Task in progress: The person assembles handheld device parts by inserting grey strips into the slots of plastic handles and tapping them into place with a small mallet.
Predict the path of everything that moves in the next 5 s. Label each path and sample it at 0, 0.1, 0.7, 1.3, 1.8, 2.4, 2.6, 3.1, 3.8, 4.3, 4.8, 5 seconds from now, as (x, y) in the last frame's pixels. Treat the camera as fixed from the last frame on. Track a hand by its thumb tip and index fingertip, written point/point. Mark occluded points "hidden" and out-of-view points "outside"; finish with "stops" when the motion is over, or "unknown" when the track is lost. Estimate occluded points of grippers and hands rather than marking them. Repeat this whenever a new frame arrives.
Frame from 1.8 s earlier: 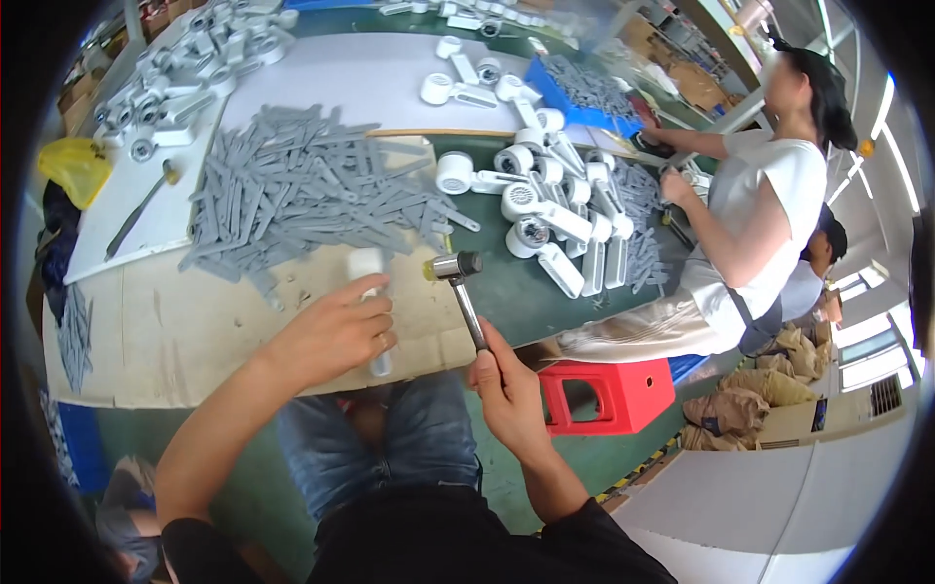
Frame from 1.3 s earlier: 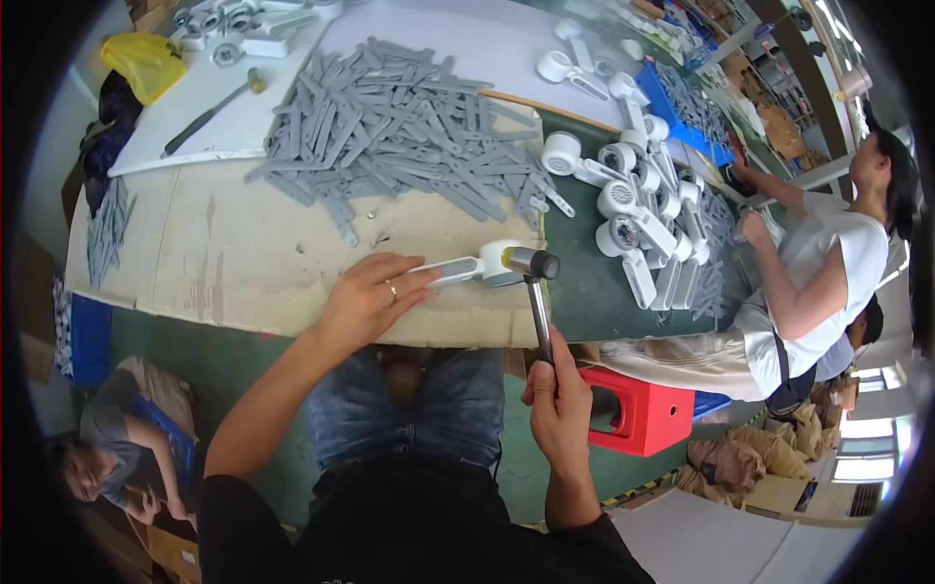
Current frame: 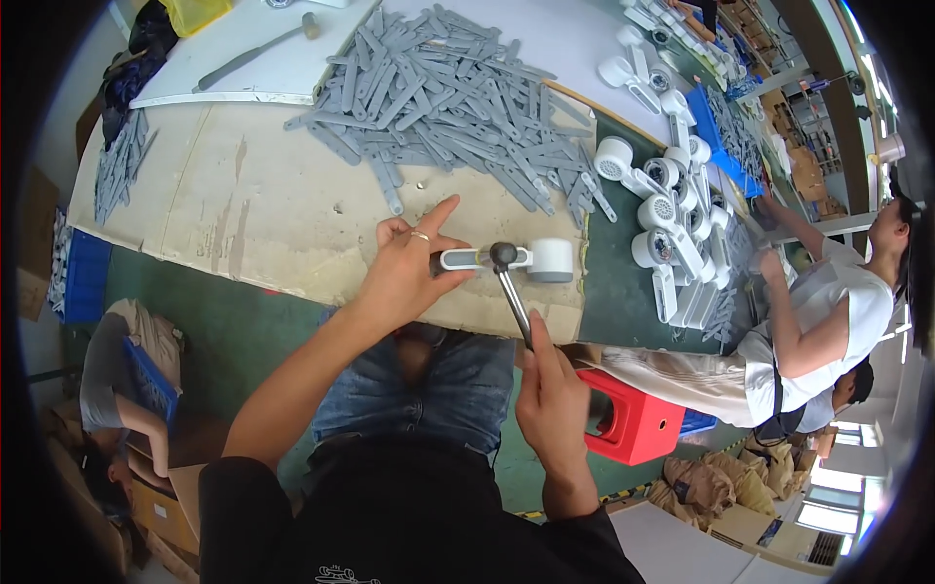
small mallet with yellow and black head: (513, 296) (523, 302) (587, 285) (565, 262) (557, 297) (547, 270) (544, 267) (584, 257) (618, 248) (602, 251) (570, 227) (543, 228)
white plastic handheld device body: (505, 258) (502, 260) (505, 259) outside hidden hidden hidden hidden hidden hidden hidden hidden
white plastic handheld device body: (631, 172) (631, 172) (631, 172) (631, 172) (631, 172) (523, 166) (435, 247) (458, 254) (448, 256) stops
grey plastic strip: hidden hidden hidden hidden hidden hidden hidden hidden hidden (527, 277) (495, 259) (482, 259)
left hand: (466, 277)/(457, 202) (466, 277)/(456, 200) (465, 280)/(477, 228) (314, 11)/outside (507, 54)/(516, 35) (471, 187)/(509, 150) (393, 271)/(426, 231) (433, 270)/(477, 246) (496, 189)/(505, 188) (511, 263)/(518, 258) (451, 269)/(472, 222) (455, 268)/(471, 222)
right hand: (535, 367)/(543, 320) (530, 369)/(538, 321) (567, 347)/(584, 308) (564, 307)/(564, 279) (535, 315)/(561, 285) (529, 304)/(546, 279) (530, 300)/(544, 277) (551, 295)/(557, 276) (579, 282)/(577, 270) (550, 287)/(550, 267) (525, 274)/(520, 264) (513, 269)/(511, 258)

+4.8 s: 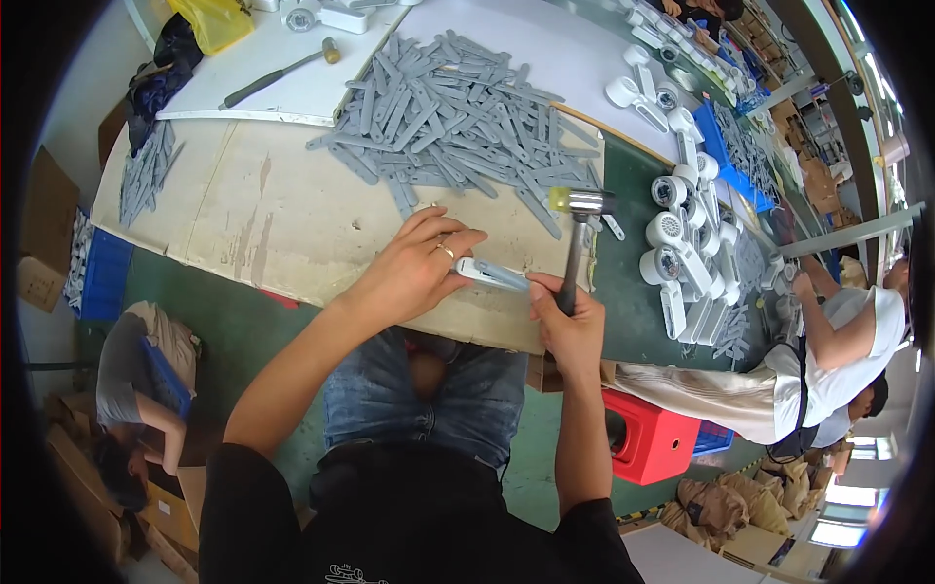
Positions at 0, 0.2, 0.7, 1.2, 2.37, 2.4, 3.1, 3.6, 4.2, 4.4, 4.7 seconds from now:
small mallet with yellow and black head: (576, 245) (551, 246) (532, 233) (561, 237) (560, 302) (575, 292) (606, 286) (546, 276) (563, 275) (530, 280) (512, 278)
white plastic handheld device body: (467, 269) (462, 268) (469, 273) (468, 273) (467, 272) (475, 268) (506, 252) stops
grey plastic strip: (504, 276) (491, 275) (497, 278) (492, 280) (494, 301) (495, 305) (484, 250) (485, 250) (485, 250) (476, 251) (470, 252)
left hand: (462, 284)/(481, 240) (466, 284)/(481, 240) (470, 285)/(478, 275) (473, 289)/(508, 285) (479, 289)/(500, 280) (480, 289)/(499, 288) (455, 270)/(475, 249) unknown
right hand: (532, 290)/(528, 281) (521, 285)/(520, 275) (520, 283)/(520, 271) (523, 279)/(515, 272) (568, 355)/(576, 326) (573, 348)/(582, 319) (593, 335)/(600, 308) (564, 342)/(576, 306) (569, 345)/(580, 307) (553, 347)/(561, 307) (540, 343)/(546, 302)

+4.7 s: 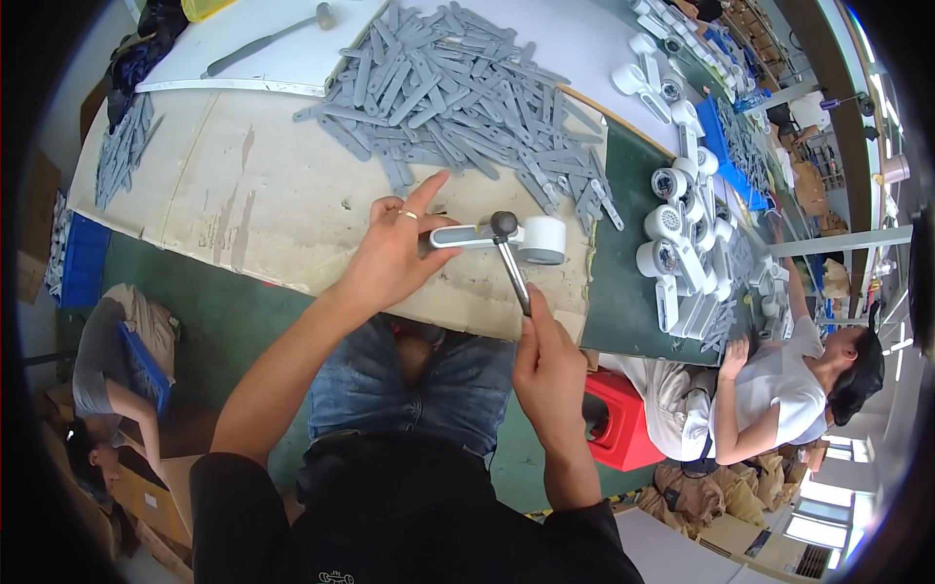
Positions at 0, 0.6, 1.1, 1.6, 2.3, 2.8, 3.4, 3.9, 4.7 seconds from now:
small mallet with yellow and black head: (511, 266) (496, 272) (539, 258) (583, 236) (565, 256) (548, 258) (556, 251) (595, 253) (612, 259)
white plastic handheld device body: (498, 237) (500, 236) (496, 239) (498, 237) outside hidden hidden hidden hidden
white plastic handheld device body: (641, 89) (641, 89) (641, 89) (641, 89) (641, 89) (637, 92) (515, 133) (474, 273) (468, 258)
left hand: (448, 255)/(445, 177) (458, 255)/(444, 174) (452, 257)/(453, 189) (446, 257)/(466, 233) outside (605, 105)/(627, 78) (439, 157)/(489, 118) (435, 290)/(472, 265) (528, 204)/(532, 200)
right hand: (538, 333)/(546, 292) (519, 336)/(521, 298) (551, 320)/(555, 283) (581, 285)/(574, 261) (564, 298)/(559, 278) (528, 296)/(544, 278) (536, 288)/(546, 272) (561, 287)/(564, 274) (569, 286)/(573, 268)

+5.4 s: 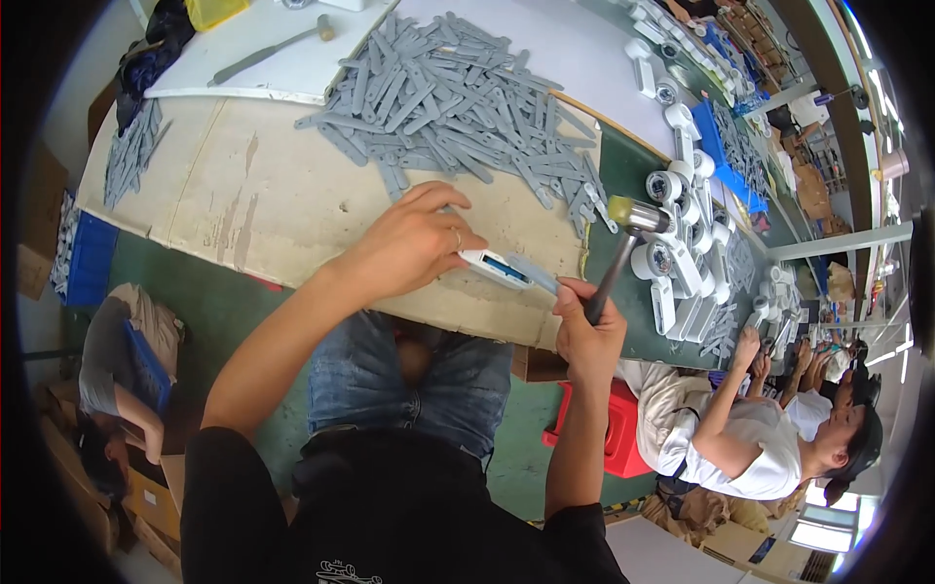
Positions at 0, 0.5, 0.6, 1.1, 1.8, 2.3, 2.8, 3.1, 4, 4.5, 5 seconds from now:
small mallet with yellow and black head: (619, 260) (539, 240) (540, 233) (561, 227) (574, 318) (548, 305) (589, 305) (567, 273) (569, 263) (590, 261) (600, 250)
white plastic handheld device body: (467, 258) (463, 250) (466, 257) (474, 258) (481, 258) (479, 254) (502, 237) stops
grey plastic strip: (535, 274) (491, 261) (496, 266) (497, 269) (508, 267) (505, 264) (481, 244) (483, 232) stops
left hand: (459, 270)/(485, 239) (467, 264)/(486, 224) (466, 268)/(482, 245) (461, 270)/(496, 266) (474, 270)/(506, 270) (481, 266)/(505, 257) (454, 262)/(479, 244) (450, 257)/(469, 238) stops
right hand: (560, 289)/(557, 285) (522, 275)/(524, 267) (521, 274)/(522, 266) (520, 270)/(515, 267) (562, 370)/(572, 339) (558, 364)/(569, 333) (582, 358)/(591, 328) (566, 338)/(579, 303) (567, 330)/(580, 290) (560, 323)/(573, 284) (580, 317)/(593, 277)

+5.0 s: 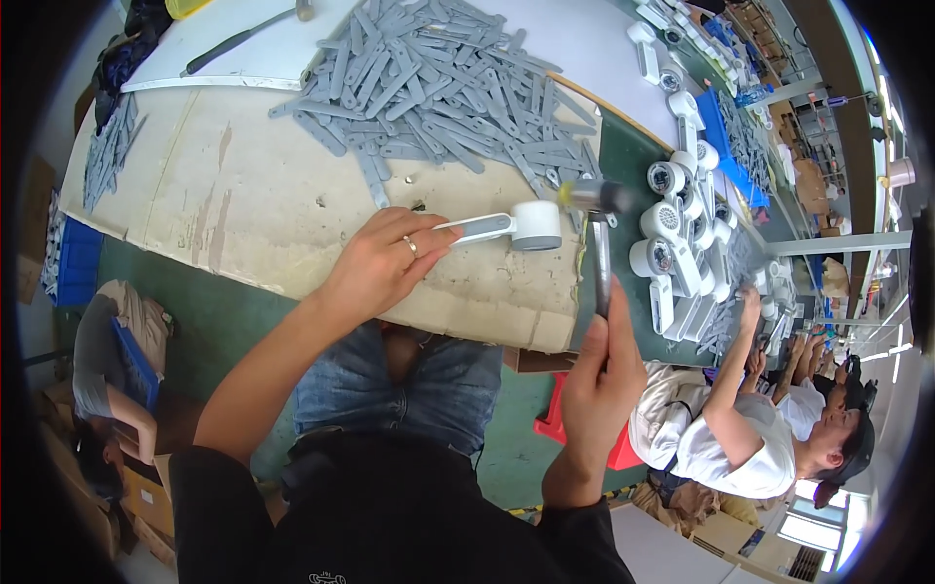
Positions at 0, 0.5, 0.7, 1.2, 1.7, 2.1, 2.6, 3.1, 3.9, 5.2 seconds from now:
small mallet with yellow and black head: (600, 247) (546, 245) (604, 239) (516, 259) (488, 268) (613, 260) (587, 246) (534, 258) (503, 314) (728, 196)
white plastic handheld device body: (495, 228) (497, 227) (496, 225) (489, 229) (495, 228) (507, 253) (466, 210) outside hidden hidden
white plastic handheld device body: (657, 283) (657, 283) (657, 283) (657, 283) (657, 283) (657, 283) (657, 283) (657, 283) (655, 276) (453, 255)
grey plastic strip: (475, 228) (477, 226) (475, 225) (457, 230) (464, 230) (491, 265) (447, 215) hidden hidden hidden
left hand: (439, 252)/(455, 230) (439, 247)/(457, 225) (439, 251)/(455, 230) (439, 251)/(440, 199) (437, 254)/(430, 175) (439, 276)/(465, 254) (391, 240)/(420, 216) outside (624, 287)/(655, 281) (425, 272)/(454, 233)
right hand: (577, 318)/(592, 276) (566, 308)/(571, 270) (581, 309)/(591, 268) (546, 331)/(552, 287) (517, 341)/(523, 293) (582, 320)/(596, 283) (577, 294)/(576, 262) (533, 305)/(534, 275) (488, 323)/(501, 296) (711, 199)/(701, 199)

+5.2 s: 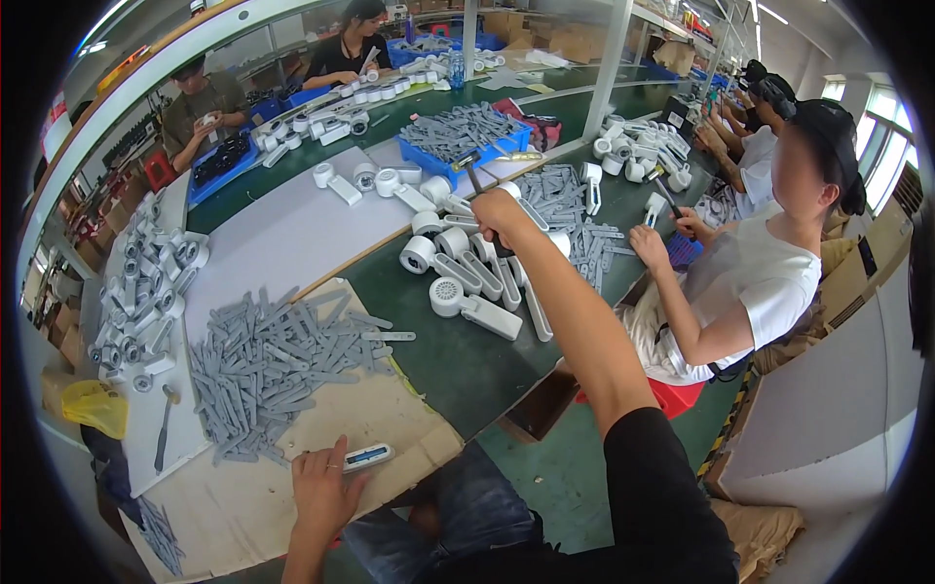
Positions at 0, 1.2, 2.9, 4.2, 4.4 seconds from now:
small mallet with yellow and black head: (476, 185) (529, 158) (391, 392) (389, 404) (389, 413)
white plastic handheld device body: (348, 463) (358, 465) (343, 473) stops
left hand: (355, 480)/(341, 448) (376, 475)/(357, 447) (358, 460)/(355, 447) (361, 473)/(328, 446) (359, 470)/(332, 450)
right hand: (469, 206)/(465, 216) (515, 178)/(514, 179) (384, 439)/(383, 431) stops

